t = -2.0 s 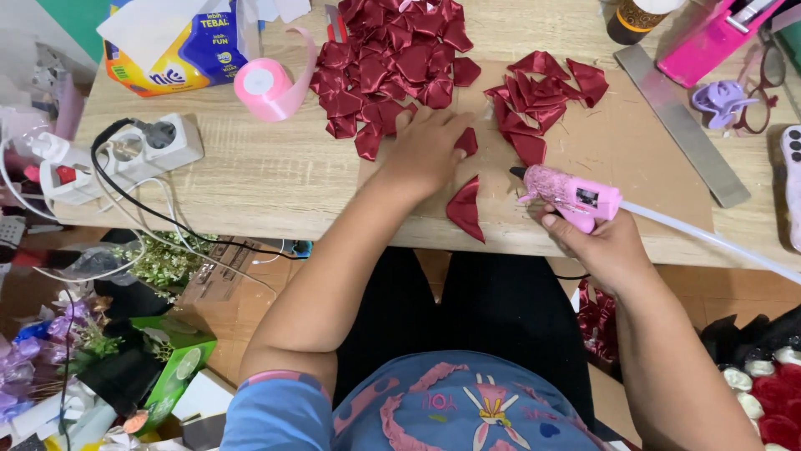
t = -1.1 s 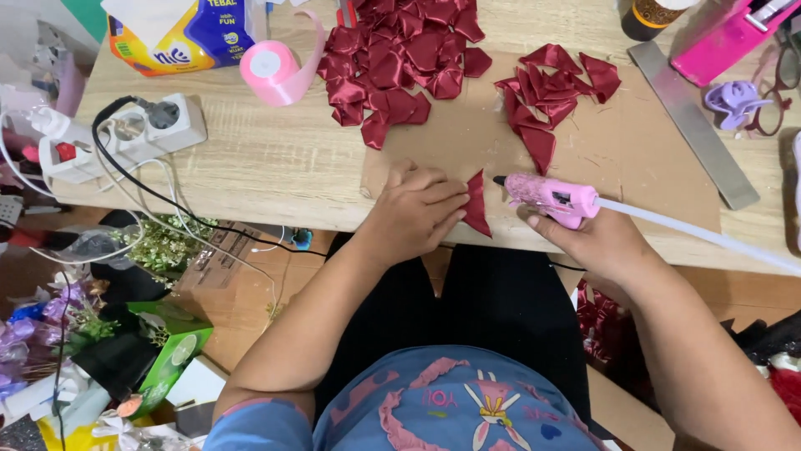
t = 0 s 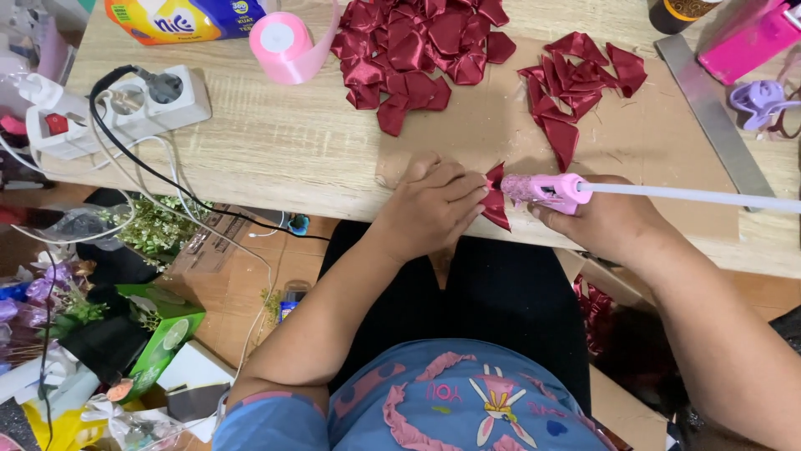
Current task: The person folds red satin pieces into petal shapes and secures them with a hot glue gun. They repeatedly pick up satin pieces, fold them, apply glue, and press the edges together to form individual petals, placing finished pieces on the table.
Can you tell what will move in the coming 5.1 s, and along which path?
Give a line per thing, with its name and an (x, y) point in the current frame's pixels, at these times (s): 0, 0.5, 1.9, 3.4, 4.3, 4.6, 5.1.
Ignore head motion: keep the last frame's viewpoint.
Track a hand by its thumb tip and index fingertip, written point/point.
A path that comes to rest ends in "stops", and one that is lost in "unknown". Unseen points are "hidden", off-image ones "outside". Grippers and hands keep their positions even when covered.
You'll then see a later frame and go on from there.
pink hot glue gun: (548, 190) (550, 190) (550, 213) (614, 161) (625, 172) stops
red satin piece: (494, 198) (494, 198) (495, 197) (491, 200) (545, 286) (536, 291) (529, 295)
left hand: (485, 203)/(486, 188) (484, 204)/(485, 188) (485, 205)/(486, 189) (479, 208)/(477, 201) (534, 267)/(545, 266) (529, 260)/(539, 264) (531, 262)/(539, 262)
right hand: (535, 213)/(553, 201) (547, 216)/(559, 200) (548, 238)/(561, 226) (611, 187)/(650, 154) (574, 261)/(568, 257) (576, 267)/(565, 267) (574, 271)/(555, 275)

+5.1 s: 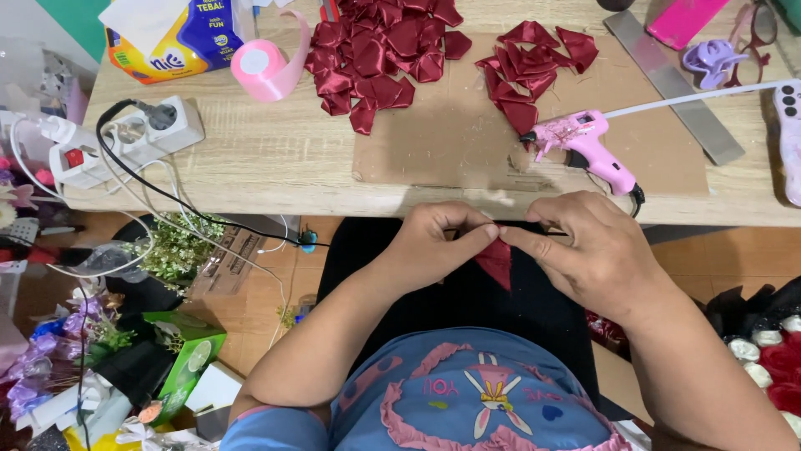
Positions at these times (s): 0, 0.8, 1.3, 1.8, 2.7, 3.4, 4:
red satin piece: (496, 259) (497, 252) (478, 238) (476, 243) (480, 241) (487, 247) (492, 247)
left hand: (493, 228)/(501, 228) (488, 234)/(489, 230) (455, 213)/(462, 214) (458, 225)/(463, 225) (451, 226)/(456, 221) (463, 231)/(467, 226) (472, 242)/(476, 236)
right hand: (526, 227)/(509, 233) (503, 243)/(502, 198) (493, 270)/(485, 227) (498, 268)/(479, 245) (523, 259)/(489, 242) (518, 259)/(488, 249) (515, 251)/(485, 249)

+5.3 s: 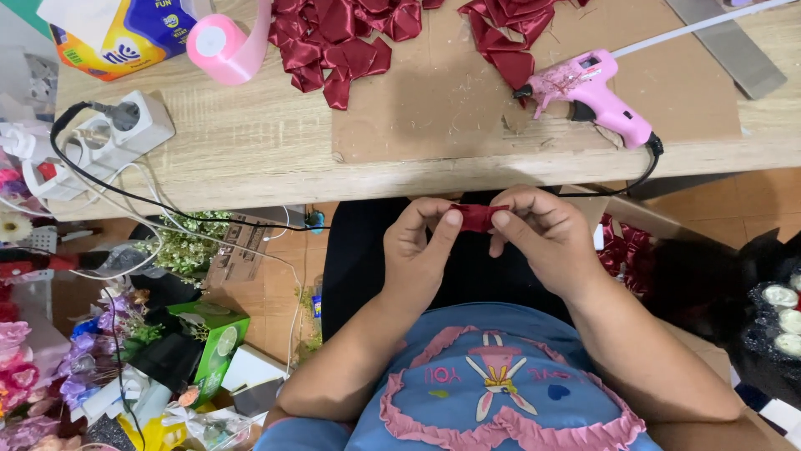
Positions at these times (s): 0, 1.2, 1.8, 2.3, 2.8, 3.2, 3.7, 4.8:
pink hot glue gun: (583, 83) (583, 83) (581, 78) (596, 69) (681, 43) (623, 76) (537, 121) (498, 119)
red satin piece: (477, 218) (467, 179) hidden hidden hidden hidden hidden hidden
red satin piece: (513, 68) (513, 68) (513, 68) (513, 68) (492, 66) (438, 144) (430, 134) (428, 134)
left hand: (459, 213)/(460, 210) (442, 179)/(434, 149) (410, 18)/outside (515, 47)/(514, 23) (473, 80)/(485, 52) (420, 133)/(429, 138) (439, 169)/(433, 151) (435, 169)/(434, 154)
right hand: (497, 214)/(490, 213) (520, 191)/(524, 162) (589, 129)/(629, 83) (602, 121)/(640, 72) (635, 119)/(673, 71) (581, 135)/(594, 127) (510, 154)/(502, 126) (487, 148)/(524, 136)

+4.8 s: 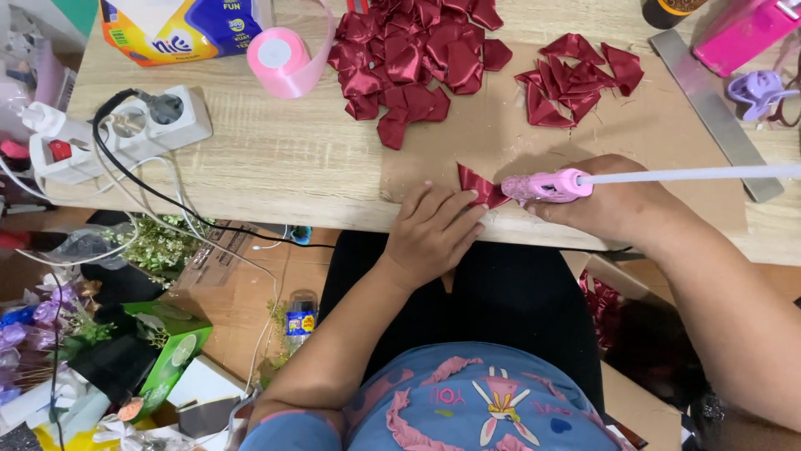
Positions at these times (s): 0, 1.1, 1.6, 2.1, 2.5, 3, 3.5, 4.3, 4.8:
pink hot glue gun: (548, 187) (523, 172) (531, 161) (619, 154) (616, 152) (620, 159) stops
red satin piece: (481, 188) (483, 189) (486, 189) (490, 193) (487, 192) (506, 210) (513, 227) (502, 228) (504, 228)
left hand: (482, 222)/(483, 208) (481, 223)/(483, 207) (480, 222)/(484, 207) (475, 218)/(477, 206) (472, 195)/(459, 187) (485, 205)/(477, 200) (491, 222)/(481, 216) (503, 247)/(472, 202) (505, 253)/(480, 209)
right hand: (531, 210)/(565, 205) (525, 198)/(541, 196) (516, 184)/(515, 175) (602, 187)/(614, 189) (602, 174)/(636, 189) (559, 240)/(587, 211) (540, 250)/(541, 255) (532, 255)/(529, 256) (522, 247)/(549, 235)

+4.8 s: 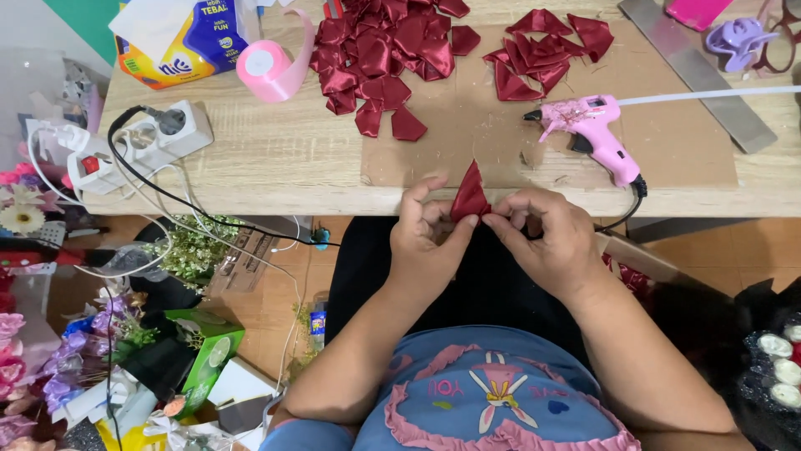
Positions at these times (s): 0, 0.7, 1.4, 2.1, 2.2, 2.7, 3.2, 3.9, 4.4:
red satin piece: (469, 195) (466, 196) (468, 197) (461, 202) (463, 203) (473, 228) (480, 241) (476, 243) (480, 231)
left hand: (474, 220)/(446, 180) (475, 223)/(443, 177) (476, 224)/(443, 177) (445, 204)/(420, 178) (449, 206)/(424, 179) (464, 218)/(467, 206) (473, 223)/(481, 222) stops
right hand: (493, 214)/(513, 198) (484, 223)/(508, 186) (487, 212)/(503, 183) (493, 224)/(484, 205) (486, 218)/(483, 214) (512, 222)/(501, 189) (494, 214)/(489, 210) (498, 218)/(486, 221) (518, 229)/(508, 195)

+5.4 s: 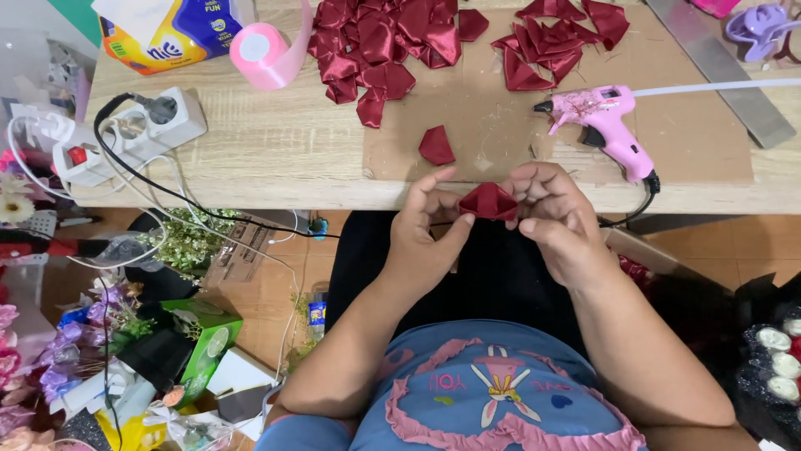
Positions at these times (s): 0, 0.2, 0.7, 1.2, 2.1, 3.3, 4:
red satin piece: (488, 203) (482, 199) (477, 200) (428, 167) (416, 163) (322, 8) hidden
red satin piece: (436, 147) (436, 147) (436, 147) (533, 104) (499, 173) (464, 8) (470, 23)
left hand: (470, 221)/(455, 171) (466, 215)/(450, 170) (459, 213)/(442, 183) (415, 188)/(394, 163) (408, 183)/(379, 160) (339, 47)/(331, 11) (497, 65)/(477, 79)
right hand: (519, 225)/(514, 175) (493, 219)/(506, 168) (494, 221)/(511, 186) (533, 117)/(535, 128) (521, 163)/(513, 167) outside (626, 81)/(645, 95)

